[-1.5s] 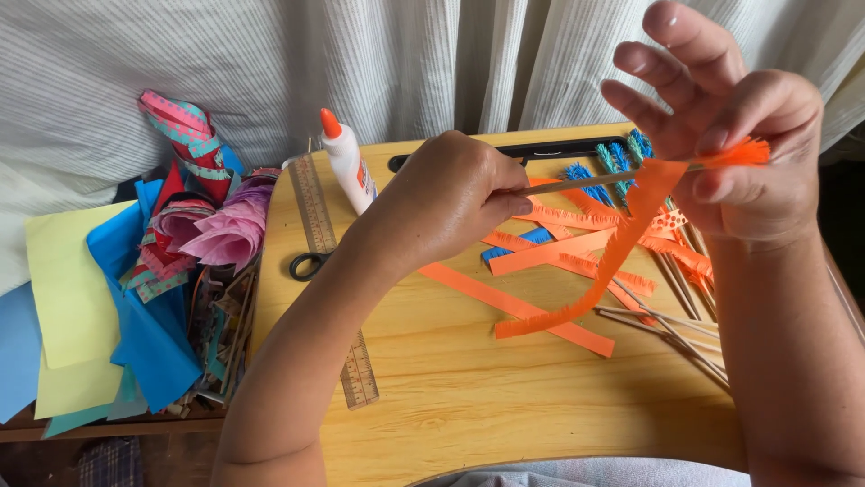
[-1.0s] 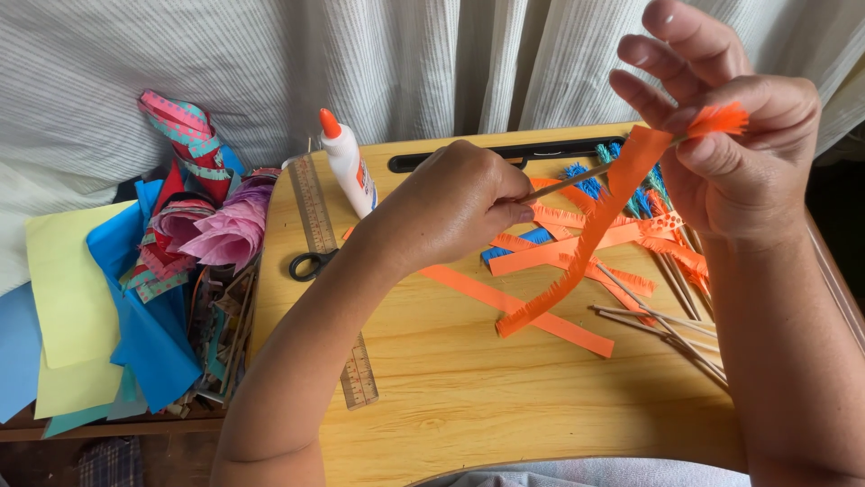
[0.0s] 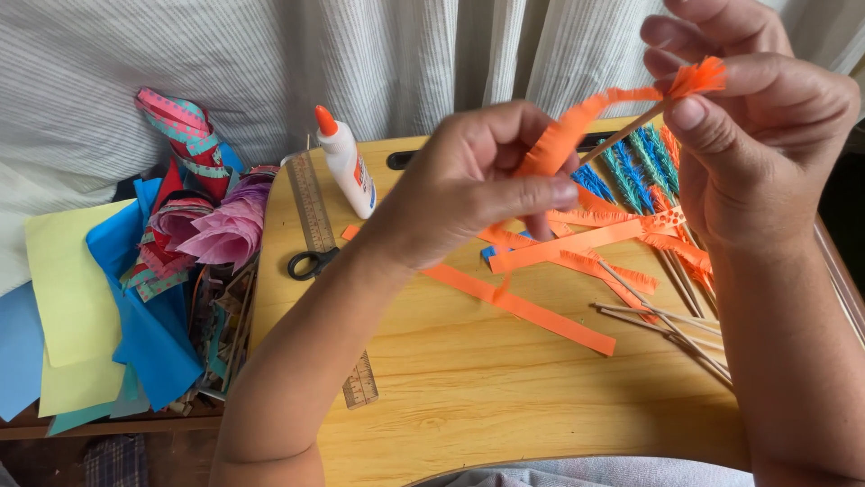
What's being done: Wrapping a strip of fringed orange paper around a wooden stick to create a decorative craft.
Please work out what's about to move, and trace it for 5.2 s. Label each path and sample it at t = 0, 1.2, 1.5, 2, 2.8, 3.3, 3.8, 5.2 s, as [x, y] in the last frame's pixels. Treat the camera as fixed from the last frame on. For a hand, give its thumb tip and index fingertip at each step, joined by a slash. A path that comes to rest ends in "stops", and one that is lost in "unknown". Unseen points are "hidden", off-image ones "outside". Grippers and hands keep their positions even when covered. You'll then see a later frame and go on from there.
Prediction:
wooden stick with orange fringed tip: [611, 141] [586, 192] [582, 195] [584, 196] [577, 209] [572, 214] [607, 165] [577, 139]
fringed orange paper strip: [543, 160] [512, 175] [513, 177] [514, 178] [518, 193] [527, 231] [545, 235] [543, 196]
left hand: [573, 193]/[563, 170] [554, 168]/[556, 181] [554, 172]/[558, 177] [552, 173]/[557, 176] [557, 186]/[559, 195] [541, 140]/[565, 169] [563, 199]/[548, 228] [570, 177]/[586, 197]
right hand: [673, 105]/[691, 76] [621, 133]/[628, 109] [620, 138]/[619, 110] [623, 152]/[620, 116] [613, 168]/[612, 132] [613, 174]/[614, 139] [616, 163]/[650, 123] [736, 333]/[786, 41]

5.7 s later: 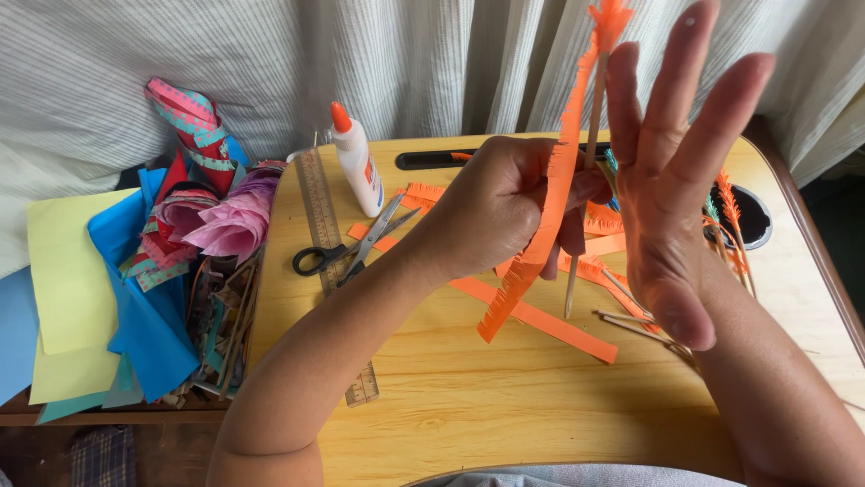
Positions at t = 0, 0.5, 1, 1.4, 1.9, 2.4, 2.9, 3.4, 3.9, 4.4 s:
wooden stick with orange fringed tip: [591, 156] [579, 158] [579, 159] [581, 158] [581, 157] [577, 156] [571, 147] [573, 146] [545, 126] [582, 155]
fringed orange paper strip: [556, 203] [544, 194] [547, 189] [550, 188] [553, 189] [550, 189] [546, 185] [549, 190] [517, 157] [549, 194]
left hand: [563, 197]/[604, 209] [587, 171]/[593, 207] [582, 173]/[592, 205] [586, 175]/[603, 211] [565, 196]/[593, 212] [579, 174]/[580, 206] [567, 176]/[563, 201] [550, 189]/[576, 202] [555, 135]/[553, 173] [585, 187]/[578, 223]
right hand: [710, 351]/[755, 79] [673, 355]/[721, 97] outside/[781, 14] [710, 319]/[732, 64] [634, 327]/[728, 68] [671, 283]/[763, 50] outside/[786, 2] outside/[759, 18] [845, 144]/outside [576, 163]/[616, 76]

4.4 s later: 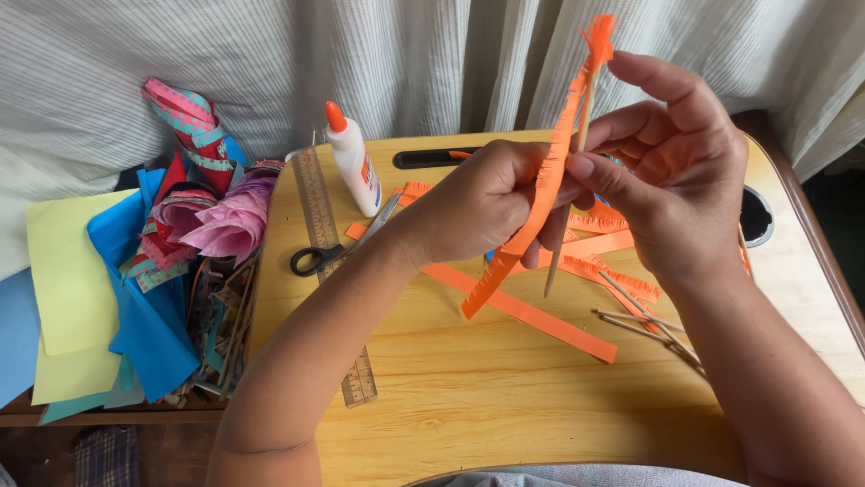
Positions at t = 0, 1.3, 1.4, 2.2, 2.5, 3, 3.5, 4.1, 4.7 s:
wooden stick with orange fringed tip: [578, 152] [598, 168] [604, 162] [603, 172] [608, 159] [625, 147] [594, 210] [562, 217] [565, 215]
fringed orange paper strip: [546, 192] [483, 120] [484, 119] [466, 126] [470, 134] [466, 134] [529, 183] [502, 206] [488, 199]
left hand: [581, 185]/[575, 220] [521, 116]/[516, 130] [519, 119]/[524, 127] [521, 105]/[506, 130] [526, 113]/[508, 138] [531, 108]/[523, 126] [538, 155]/[552, 164] [537, 165]/[552, 170] [534, 165]/[544, 167]
right hand: [573, 160]/[613, 71] [610, 147]/[594, 72] [616, 150]/[593, 78] [607, 160]/[578, 89] [618, 140]/[580, 103] [623, 162]/[597, 115] [604, 194]/[595, 184] [621, 188]/[565, 206] [597, 202]/[550, 212]

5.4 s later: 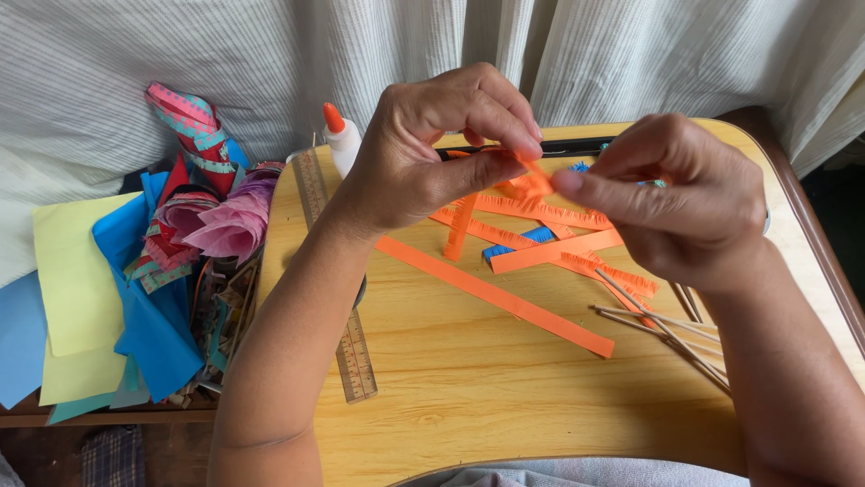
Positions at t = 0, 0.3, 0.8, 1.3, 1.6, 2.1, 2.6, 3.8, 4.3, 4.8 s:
wooden stick with orange fringed tip: [557, 185] [594, 138] [581, 161] [569, 171] [565, 167] [573, 148] [582, 143] [605, 126] [610, 131] [602, 129]
fringed orange paper strip: [468, 200] [516, 143] [483, 204] [487, 211] [497, 207] [510, 220] [497, 220] [557, 174] [555, 172] [522, 215]
left hand: [532, 158]/[530, 157] [534, 154]/[532, 148] [546, 154]/[555, 115] [538, 142]/[538, 134] [542, 138]/[541, 127] [539, 138]/[546, 116] [550, 168]/[553, 144] [573, 189]/[592, 120] [568, 190]/[588, 114] [578, 161]/[559, 119]
right hand: [580, 175]/[564, 178] [596, 167]/[599, 103] [590, 179]/[572, 127] [580, 188]/[563, 143] [573, 184]/[561, 140] [572, 160]/[572, 124] [583, 152]/[581, 123] [618, 140]/[612, 116] [621, 137]/[626, 98] [602, 149]/[620, 99]

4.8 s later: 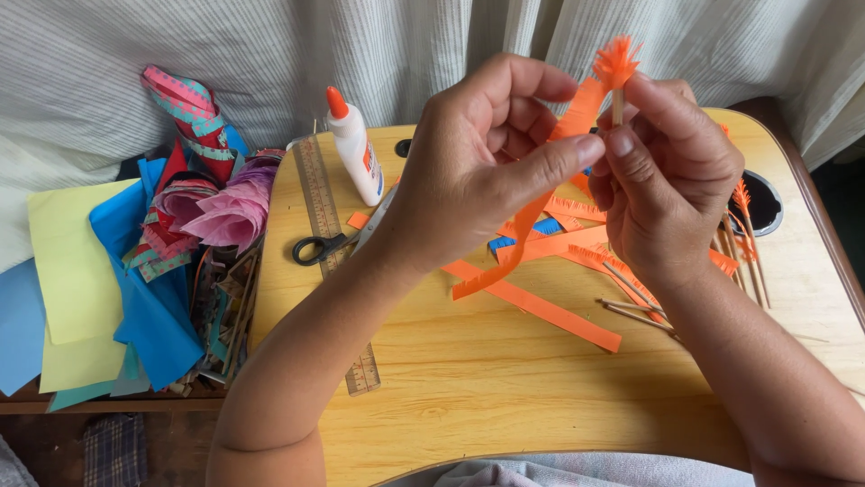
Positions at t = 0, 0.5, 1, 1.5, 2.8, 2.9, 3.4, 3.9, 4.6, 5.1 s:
wooden stick with orange fringed tip: [618, 116] [566, 160] [553, 163] [554, 160] [618, 123] [618, 122] [620, 132] [617, 124] [585, 178] [585, 169]
fringed orange paper strip: [532, 206] [490, 190] [498, 206] [497, 203] [537, 203] [543, 198] [531, 160] [536, 162] [532, 195] [569, 230]
left hand: [596, 149]/[576, 104] [558, 135]/[566, 122] [540, 129]/[556, 123] [546, 128]/[557, 130] [570, 140]/[577, 93] [584, 154]/[581, 99] [581, 157]/[561, 165] [594, 152]/[585, 153] [565, 152]/[582, 135] [566, 147]/[573, 128]
right hand: [618, 137]/[639, 84] [575, 162]/[598, 121] [563, 165]/[562, 122] [581, 167]/[557, 142] [627, 132]/[636, 79] [627, 132]/[638, 79] [629, 136]/[641, 76] [624, 133]/[636, 79] [594, 187]/[573, 142] [594, 185]/[586, 136]

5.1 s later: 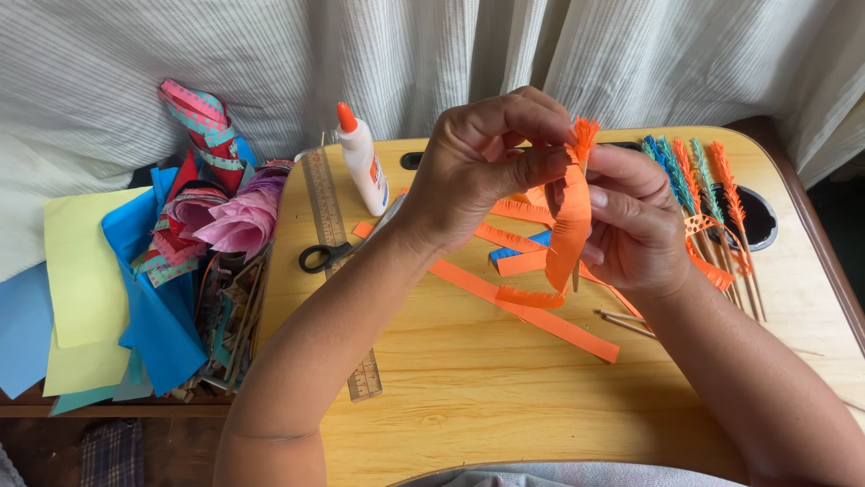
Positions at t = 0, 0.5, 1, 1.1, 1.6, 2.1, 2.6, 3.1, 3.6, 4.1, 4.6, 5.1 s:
wooden stick with orange fringed tip: [582, 183] [576, 167] [572, 176] [570, 175] [566, 178] [570, 177] [575, 175] [546, 137] [496, 103] [481, 116] stops
fringed orange paper strip: [568, 241] [579, 234] [580, 232] [578, 228] [580, 231] [585, 229] [587, 229] [546, 207] [496, 196] [481, 191] [476, 190] [498, 191]
left hand: [564, 162]/[571, 144] [568, 142]/[569, 141] [564, 128]/[569, 134] [562, 125]/[568, 129] [559, 123]/[566, 132] [567, 126]/[572, 133] [576, 131]/[576, 135] [538, 105]/[546, 120] [478, 62]/[481, 83] [454, 41]/[458, 59] [458, 42]/[462, 62] [475, 52]/[474, 58]
right hand: [592, 198]/[584, 152] [591, 183]/[590, 135] [581, 178]/[584, 131] [594, 180]/[583, 129] [579, 177]/[587, 126] [579, 176]/[597, 118] [578, 173]/[644, 83] [557, 149]/[616, 36] [488, 99]/outside [498, 129]/[497, 16] [495, 121]/outside [495, 130]/outside

